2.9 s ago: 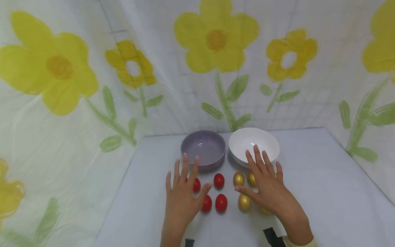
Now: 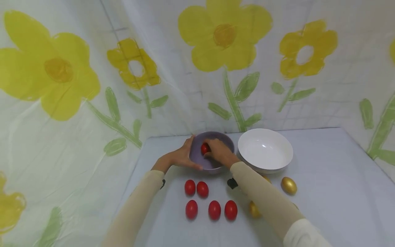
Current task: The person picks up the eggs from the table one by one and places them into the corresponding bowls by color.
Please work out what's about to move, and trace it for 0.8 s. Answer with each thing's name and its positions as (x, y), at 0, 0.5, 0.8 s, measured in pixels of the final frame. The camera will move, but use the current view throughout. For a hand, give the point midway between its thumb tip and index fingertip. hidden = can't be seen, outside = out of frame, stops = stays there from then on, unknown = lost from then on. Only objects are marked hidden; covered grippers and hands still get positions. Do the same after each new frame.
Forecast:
right hand: (201, 151) (202, 145) (207, 137)

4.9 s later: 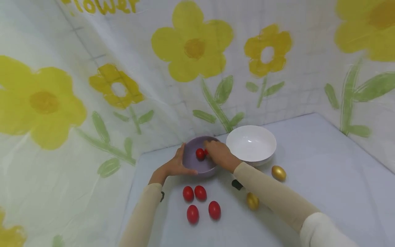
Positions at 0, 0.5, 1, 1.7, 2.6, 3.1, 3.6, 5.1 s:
red egg: (214, 210) (214, 210) (214, 210) (215, 210) (204, 162) (191, 156) hidden (195, 159)
right hand: (205, 153) (202, 160) (209, 194) (213, 212) (201, 167) (190, 158) (191, 161) (200, 200)

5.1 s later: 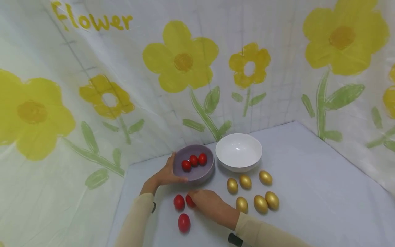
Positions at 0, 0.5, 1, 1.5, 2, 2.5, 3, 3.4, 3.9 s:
red egg: (191, 200) (190, 202) (191, 190) (189, 173) stops
right hand: (191, 206) (188, 206) (185, 193) (186, 175) (186, 176) (186, 168) (183, 188) (180, 222) (181, 225)

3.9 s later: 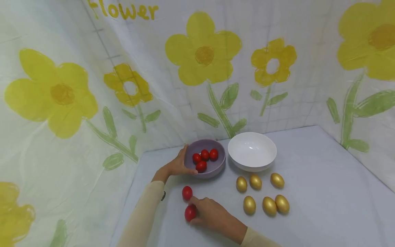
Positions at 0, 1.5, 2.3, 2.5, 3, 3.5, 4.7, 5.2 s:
red egg: (191, 213) (207, 165) stops
right hand: (188, 216) (205, 164) (200, 165) (189, 175) (184, 196) (185, 198) (211, 163) (210, 163)

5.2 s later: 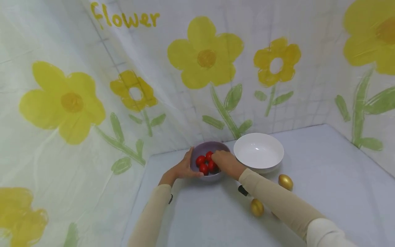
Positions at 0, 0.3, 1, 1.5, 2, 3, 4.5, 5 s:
golden egg: (248, 186) (248, 186) (248, 186) (248, 186) (248, 186) (248, 186) (250, 184) (256, 153)
right hand: (215, 165) (215, 164) (227, 140) (266, 140) (271, 150) stops

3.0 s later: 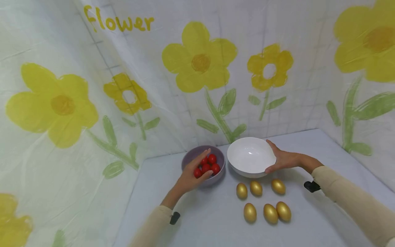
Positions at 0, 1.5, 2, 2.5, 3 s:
golden egg: (241, 191) (243, 188) (250, 157) (244, 156) (246, 156)
left hand: (208, 163) (244, 187) (251, 158) (244, 157) (245, 157)

